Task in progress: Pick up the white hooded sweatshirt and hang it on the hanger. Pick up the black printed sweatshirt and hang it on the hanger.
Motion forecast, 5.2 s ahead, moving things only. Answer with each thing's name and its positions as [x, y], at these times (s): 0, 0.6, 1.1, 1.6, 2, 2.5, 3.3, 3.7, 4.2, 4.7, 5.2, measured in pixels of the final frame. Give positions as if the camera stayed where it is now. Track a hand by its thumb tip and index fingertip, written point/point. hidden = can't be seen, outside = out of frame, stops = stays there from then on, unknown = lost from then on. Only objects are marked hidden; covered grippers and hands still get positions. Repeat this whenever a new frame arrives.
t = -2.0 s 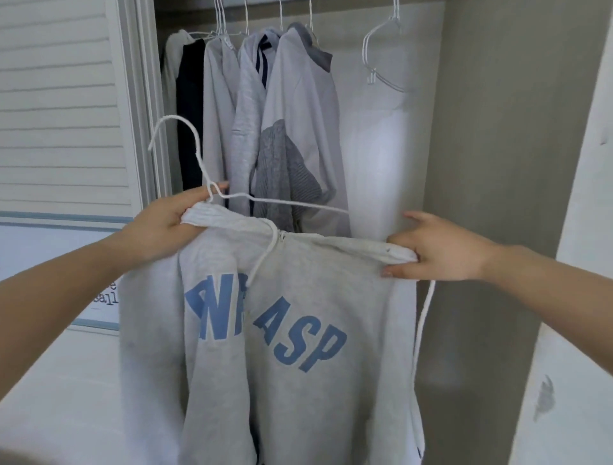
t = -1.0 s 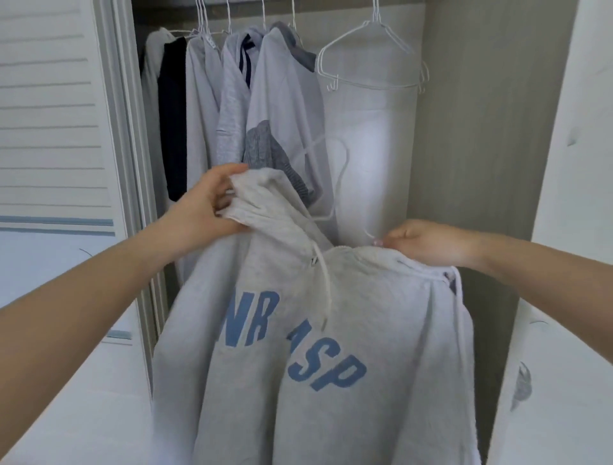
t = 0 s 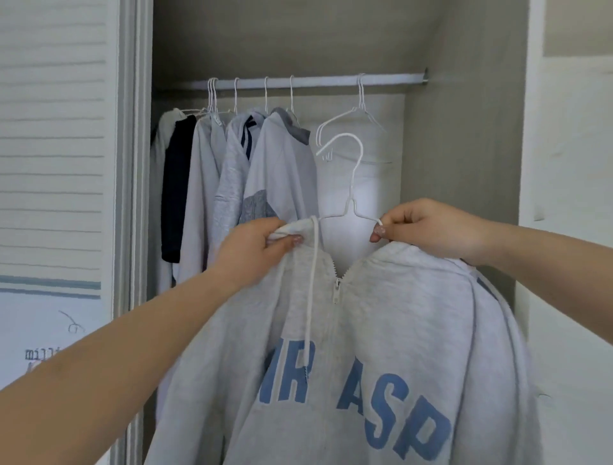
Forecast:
white hooded sweatshirt with blue letters: [350, 364] [410, 281] [335, 240] [316, 206] [322, 178] [328, 188] [311, 247] [347, 251] [347, 251] hidden hidden
white wire hanger: [351, 213] [395, 139] [327, 156] [318, 127] [316, 80] [321, 104] [329, 117] hidden hidden hidden hidden
left hand: [299, 236]/[285, 245] [354, 186]/[356, 187] [318, 107]/[319, 125] [317, 111]/[325, 133] [311, 91]/[323, 103] [322, 118]/[328, 121] [302, 181]/[312, 187] [248, 273]/[244, 272] unknown
right hand: [371, 229]/[369, 244] [392, 148]/[381, 156] [323, 163]/[319, 168] [316, 134]/[315, 138] [318, 83]/[315, 82] [321, 107]/[322, 112] [307, 189]/[317, 172] [259, 271]/[265, 243] unknown

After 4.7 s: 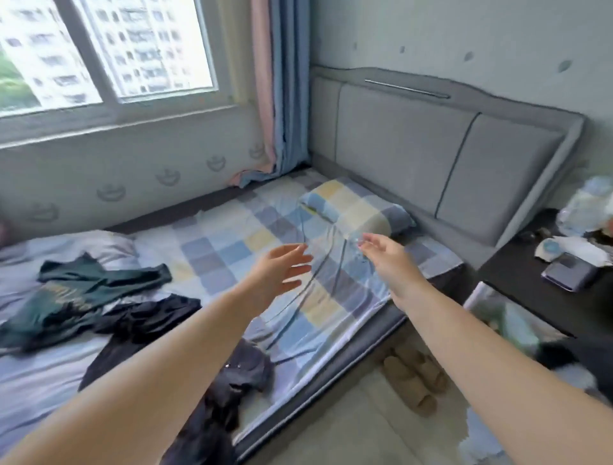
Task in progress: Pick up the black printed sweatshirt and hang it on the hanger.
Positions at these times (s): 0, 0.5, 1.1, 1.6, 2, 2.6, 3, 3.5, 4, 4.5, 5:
black printed sweatshirt: [120, 350] [120, 350] [120, 350] [73, 404] [83, 428] [3, 395] outside outside outside outside [123, 220]
left hand: [304, 247]/[309, 248] [96, 294]/[104, 293] [6, 357]/[12, 357] [60, 445]/[49, 436] [70, 462]/[53, 457] outside outside outside outside outside [78, 112]/[75, 115]
right hand: [354, 243]/[357, 238] [156, 267]/[159, 266] [103, 308]/[108, 309] [92, 423]/[108, 399] outside [42, 387]/[33, 393] outside [18, 199]/[42, 192] outside [38, 121]/[73, 116] [226, 115]/[244, 103]

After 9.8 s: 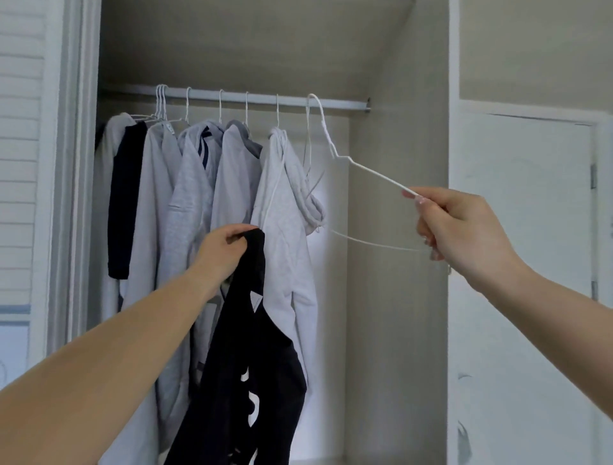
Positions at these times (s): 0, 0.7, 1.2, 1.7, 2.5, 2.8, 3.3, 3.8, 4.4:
black printed sweatshirt: [249, 364] [310, 408] [333, 398] [323, 406] [307, 436] [306, 429] [306, 431] [313, 395] [420, 306]
white wire hanger: [337, 158] [363, 212] [341, 230] [309, 216] [316, 267] [312, 255] [307, 250] [325, 227] [363, 165]
left hand: [243, 239]/[258, 226] [296, 261]/[300, 258] [348, 237]/[350, 236] [313, 226]/[312, 211] [303, 274]/[314, 251] [261, 272]/[270, 263] [243, 275]/[257, 262] [243, 257]/[253, 246] [337, 205]/[346, 202]
right hand: [421, 195]/[398, 198] [509, 258]/[483, 257] [475, 271]/[452, 272] [372, 410]/[357, 385] [329, 307]/[324, 296] [362, 305]/[364, 310] [366, 288]/[362, 300] [385, 262]/[383, 279] [409, 169]/[392, 175]

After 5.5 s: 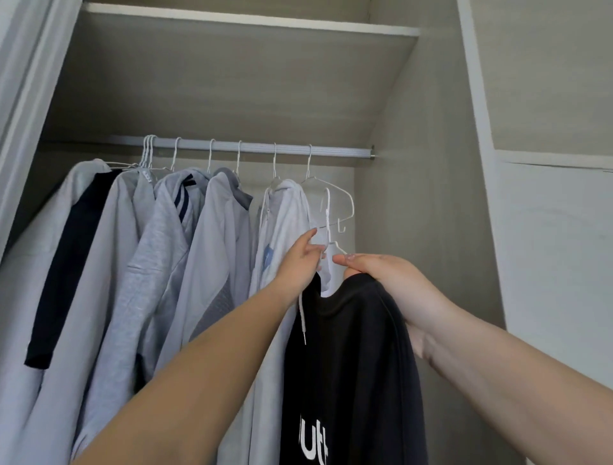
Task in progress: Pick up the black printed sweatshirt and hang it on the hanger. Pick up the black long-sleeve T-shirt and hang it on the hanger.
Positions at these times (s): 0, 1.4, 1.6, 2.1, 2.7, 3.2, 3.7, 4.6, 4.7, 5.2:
black printed sweatshirt: [354, 379] [368, 323] [350, 309] [313, 273] [299, 276] [306, 289] [307, 353] hidden hidden hidden
white wire hanger: [330, 243] [317, 199] [299, 196] [282, 173] [286, 180] [287, 182] [310, 188] hidden hidden hidden
left hand: [318, 247]/[317, 229] [295, 249]/[276, 240] [298, 236]/[282, 234] [293, 190]/[293, 203] [285, 195]/[298, 213] [287, 209]/[299, 224] [179, 242]/[177, 250] unknown
right hand: [338, 259]/[366, 279] [328, 205]/[325, 211] [309, 203]/[303, 204] [287, 180]/[286, 179] [289, 190]/[287, 190] [295, 182]/[289, 190] [226, 202]/[225, 193] unknown

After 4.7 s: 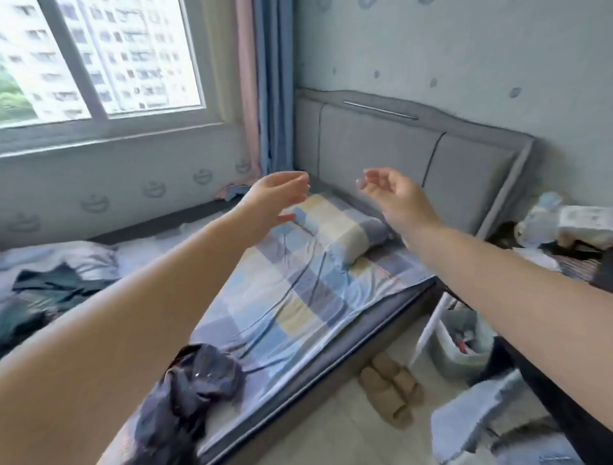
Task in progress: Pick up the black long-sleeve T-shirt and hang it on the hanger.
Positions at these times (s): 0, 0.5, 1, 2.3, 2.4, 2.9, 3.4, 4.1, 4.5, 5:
black long-sleeve T-shirt: hidden [120, 335] [120, 335] [114, 329] [116, 315] [92, 253] [70, 255] [92, 216] [280, 372] hidden
left hand: [308, 179]/[310, 178] [2, 290]/[14, 287] [30, 344]/[35, 345] [126, 334]/[121, 328] [119, 333]/[115, 325] [87, 267]/[85, 270] [67, 166]/[71, 172] [173, 82]/[181, 87] [430, 164]/[468, 119] unknown
right hand: [356, 184]/[362, 178] [88, 283]/[100, 277] [114, 296]/[120, 293] [147, 315]/[142, 317] [142, 293]/[139, 296] [112, 205]/[110, 207] [90, 174]/[115, 166] [203, 138]/[186, 131] [432, 173]/[409, 177] unknown

